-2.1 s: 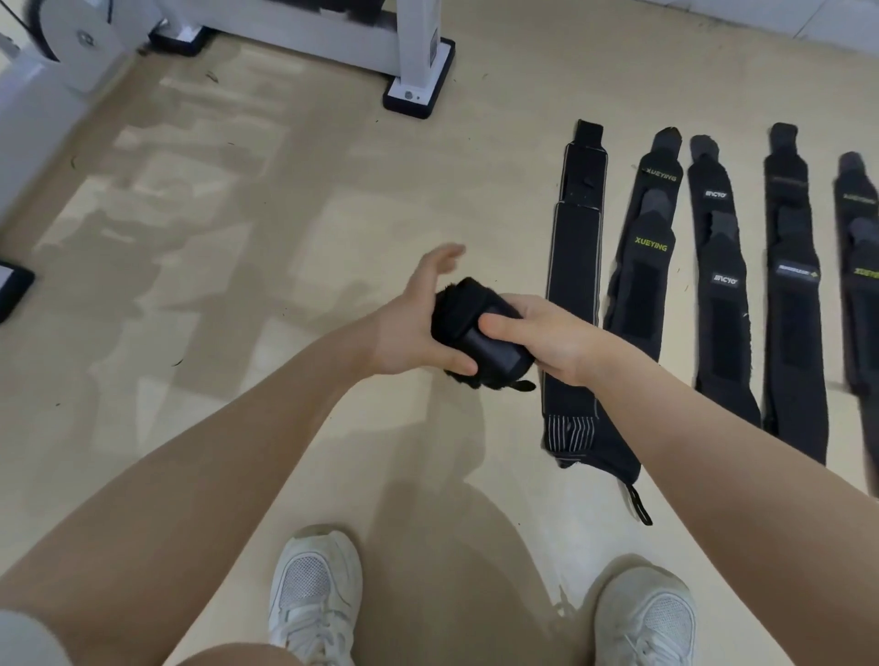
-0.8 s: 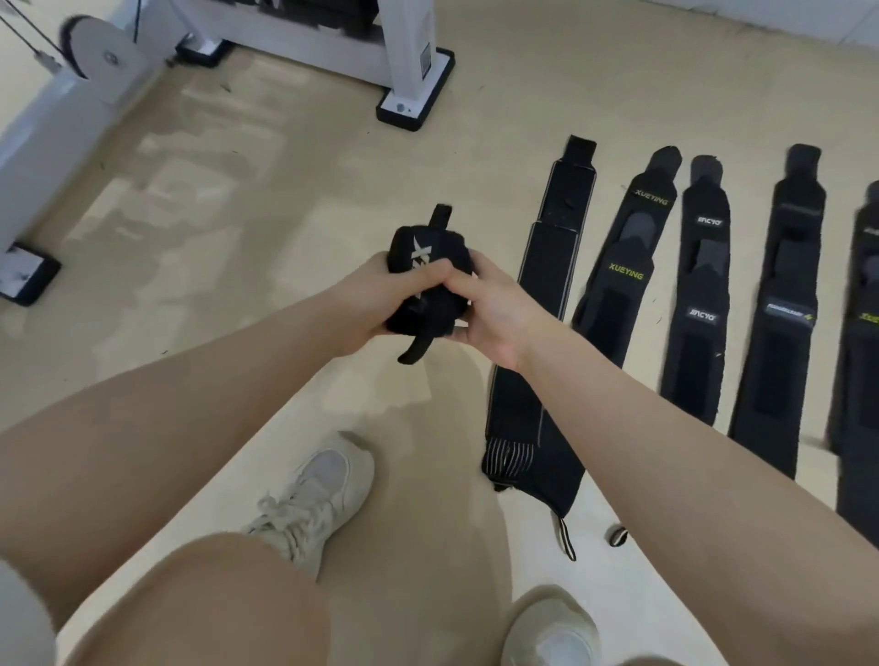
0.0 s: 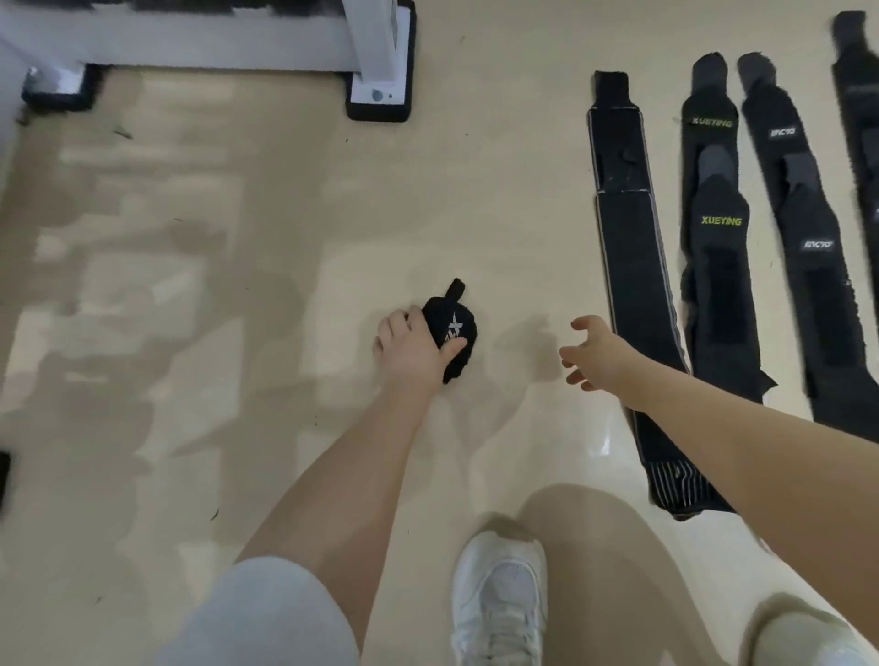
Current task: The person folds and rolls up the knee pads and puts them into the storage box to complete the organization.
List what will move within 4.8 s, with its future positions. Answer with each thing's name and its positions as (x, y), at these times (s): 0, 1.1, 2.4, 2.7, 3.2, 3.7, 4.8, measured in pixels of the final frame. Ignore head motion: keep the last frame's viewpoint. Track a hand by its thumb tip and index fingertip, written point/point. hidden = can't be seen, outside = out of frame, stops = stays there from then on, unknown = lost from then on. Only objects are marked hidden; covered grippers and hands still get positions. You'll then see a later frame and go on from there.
rolled black XTEP wrap: (448, 334) (424, 336) stops
left hand: (456, 333)/(409, 303) (641, 403)/(617, 402) (622, 451)/(644, 441) (644, 448)/(644, 417) (640, 490)/(643, 456) (628, 421)/(625, 397) (652, 392)/(649, 379)
right hand: (561, 351)/(571, 324) (678, 400)/(668, 393) (673, 469)/(661, 455) (661, 441)/(683, 456) (697, 458)/(683, 420) (671, 412)/(665, 397) (675, 389)/(685, 406)

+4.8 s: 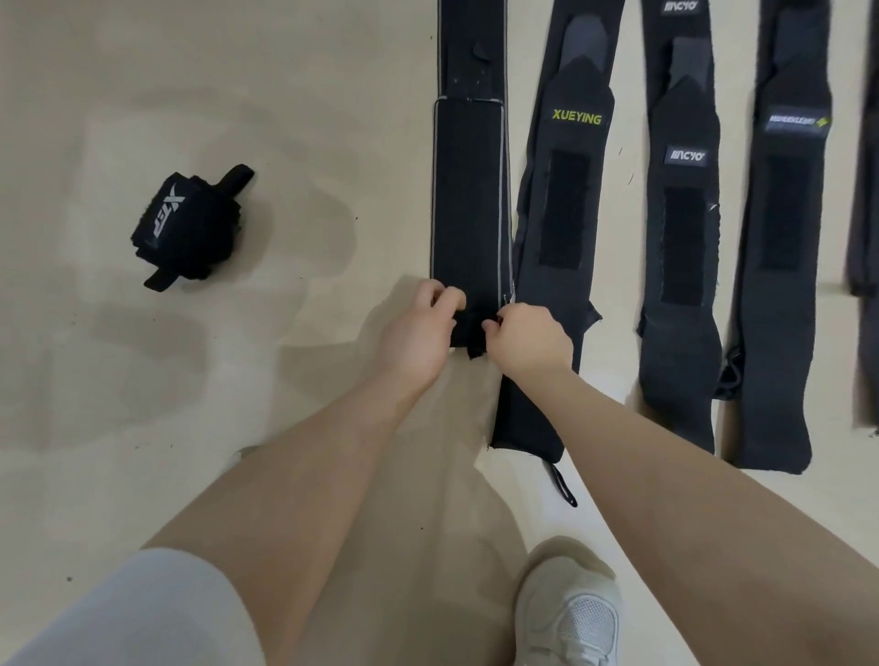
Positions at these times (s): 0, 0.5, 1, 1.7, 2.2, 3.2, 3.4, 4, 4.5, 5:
black wrap with grey edging: (470, 199) (468, 193) (469, 183) (468, 171) (462, 173) (457, 195) (460, 201) (364, 298) (345, 271) (337, 280)
left hand: (453, 315)/(458, 301) (455, 314)/(458, 296) (458, 270)/(458, 261) (468, 272)/(462, 277) (463, 257)/(446, 261) (411, 285)/(412, 274) (402, 278)/(403, 252) (301, 322)/(334, 261) (250, 345)/(242, 282) (247, 389)/(238, 298)
right hand: (490, 316)/(500, 336) (509, 339)/(496, 321) (506, 328)/(502, 310) (484, 273)/(490, 265) (496, 312)/(483, 284) (419, 307)/(432, 291) (413, 293)/(428, 296) (367, 289)/(362, 286) (364, 273)/(399, 225) (324, 279)/(363, 249)

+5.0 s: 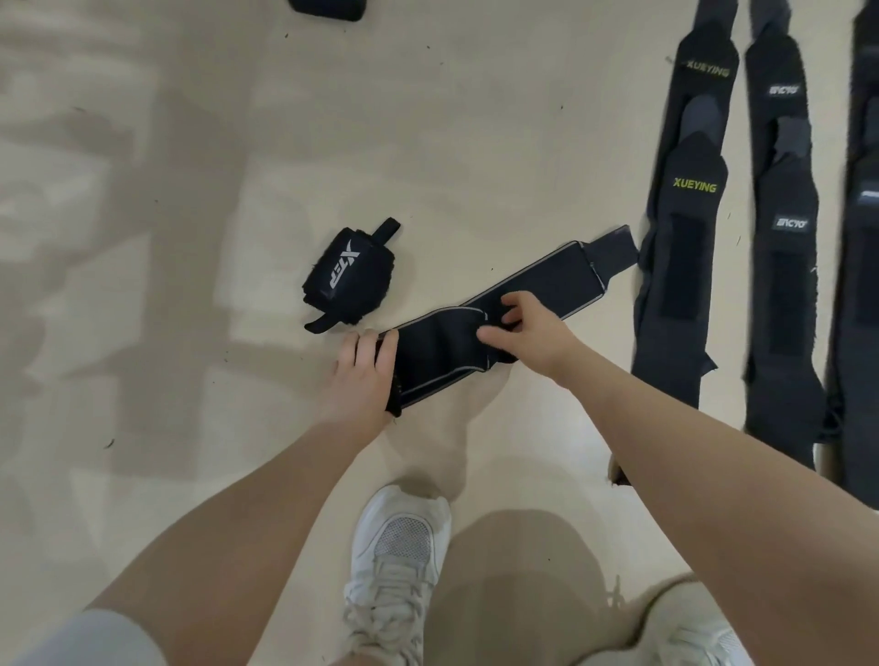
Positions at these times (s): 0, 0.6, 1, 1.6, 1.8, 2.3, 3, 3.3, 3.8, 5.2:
black wrap with grey edging: (478, 327) (466, 341) (465, 350) (483, 340) (483, 338) (493, 332) (505, 321) (524, 313) (535, 305) (544, 312)
left hand: (386, 425)/(378, 339) (415, 426)/(389, 355) (405, 398)/(405, 351) (396, 381)/(387, 367) (388, 362)/(387, 358) (429, 342)/(424, 338) (455, 345)/(467, 328) (478, 313)/(468, 300) (493, 329)/(514, 305) (498, 310)/(531, 297)
right hand: (477, 328)/(499, 298) (465, 320)/(473, 302) (496, 327)/(490, 288) (377, 419)/(406, 385) (394, 399)/(403, 382) (438, 367)/(454, 365) (470, 370)/(502, 344) (473, 355)/(485, 332) (504, 344)/(519, 326) (559, 316)/(569, 325)

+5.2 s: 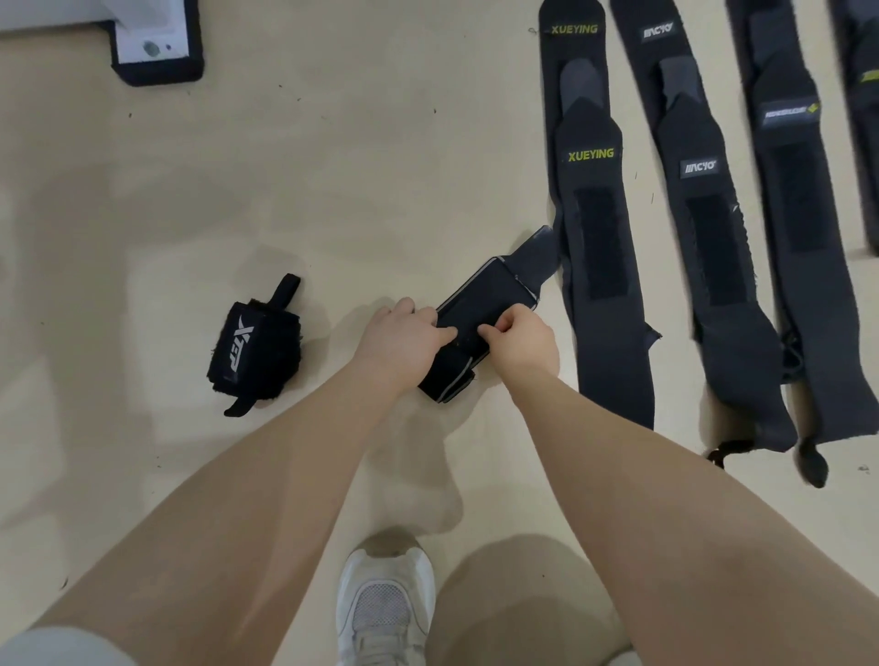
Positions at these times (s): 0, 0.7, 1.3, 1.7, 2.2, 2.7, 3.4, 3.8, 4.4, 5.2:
black wrap with grey edging: (471, 327) (472, 322) (477, 298) (498, 295) (488, 286) (484, 307) (448, 310) (471, 364) (475, 326) (349, 333)
left hand: (421, 339)/(454, 315) (424, 366)/(429, 333) (464, 288)/(472, 253) (492, 276)/(480, 247) (494, 287)/(474, 308) (488, 320)/(466, 320) (451, 323)/(455, 203) (471, 397)/(501, 272) (483, 330)/(473, 239) (337, 328)/(352, 335)
right hand: (489, 326)/(500, 333) (461, 352)/(458, 335) (475, 310)/(492, 294) (513, 284)/(520, 278) (466, 319)/(507, 313) (483, 336)/(484, 316) (485, 319)/(468, 320) (516, 341)/(523, 343) (551, 268)/(509, 280) (342, 347)/(366, 302)

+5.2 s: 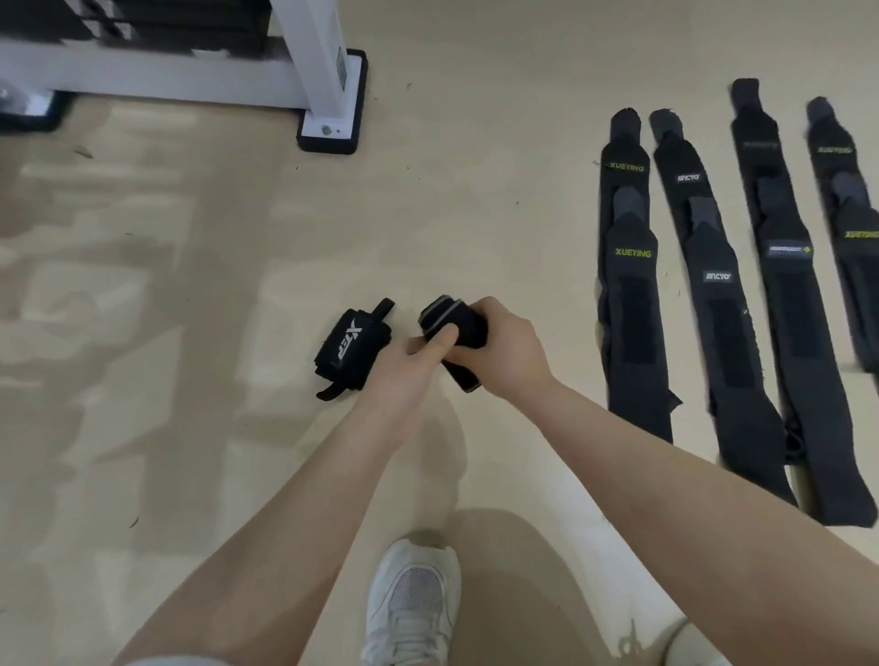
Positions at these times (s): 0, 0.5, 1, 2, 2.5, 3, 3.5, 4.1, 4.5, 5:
rolled black XTEP wrap: (353, 349) (371, 344) stops
black wrap with grey edging: (455, 336) (439, 338) stops
black XUEYING wrap pair: (636, 319) (636, 319) (641, 323) (632, 323) (563, 326) (547, 342) (536, 318) (521, 308) (537, 321) (548, 329)
left hand: (453, 328)/(456, 339) (389, 345)/(341, 330) (518, 352)/(521, 318) (651, 337)/(611, 338) (567, 346)/(569, 361) (566, 349)/(536, 320) (550, 347)/(520, 256) (546, 339)/(521, 248) (538, 357)/(497, 334) (592, 440)/(584, 451)
right hand: (448, 346)/(468, 318) (426, 336)/(451, 326) (623, 370)/(642, 345) (655, 367)/(656, 363) (563, 369)/(556, 324) (561, 307)/(553, 305) (511, 223)/(516, 224) (573, 301)/(561, 298) (604, 388)/(598, 383) (616, 451)/(614, 453)

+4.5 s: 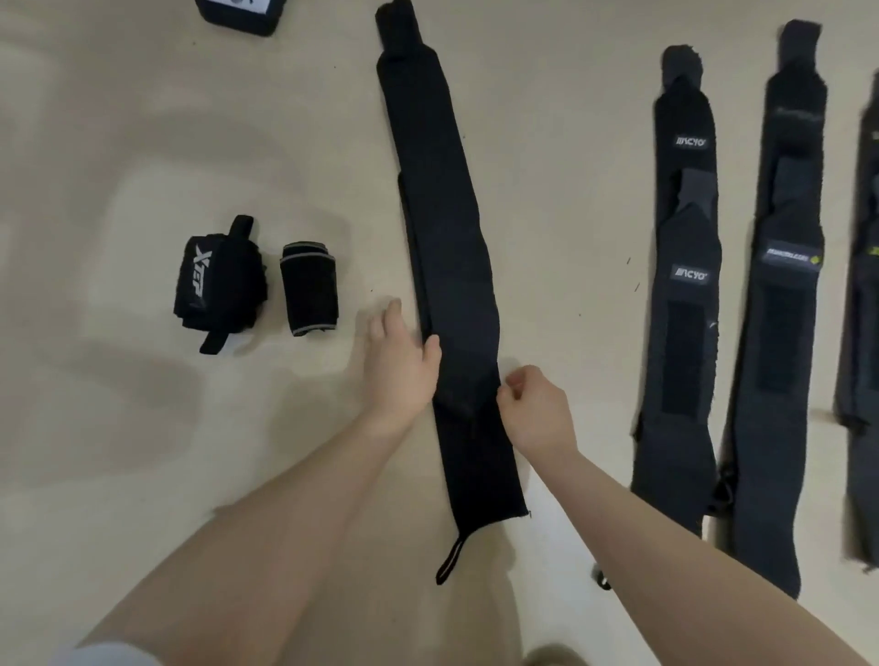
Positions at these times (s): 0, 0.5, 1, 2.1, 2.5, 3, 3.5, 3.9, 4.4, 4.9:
black XUEYING wrap pair: (453, 288) (459, 316) (473, 312) (430, 263) (436, 255) (434, 255) (428, 269) (427, 269) stops
left hand: (433, 331)/(392, 294) (473, 443)/(465, 453) (475, 412)/(469, 382) (478, 397)/(479, 336) (499, 390)/(491, 314) (475, 373)/(467, 309) (482, 395)/(466, 310) (452, 391)/(461, 331) (460, 375)/(480, 375) (449, 362)/(450, 365)
right hand: (508, 384)/(508, 376) (495, 462)/(495, 463) (523, 478)/(515, 473) (504, 377)/(491, 363) (524, 367)/(533, 383) (498, 407)/(492, 370) (491, 413)/(474, 411) (453, 415)/(469, 403) (487, 383)/(486, 380) (463, 389)/(426, 367)

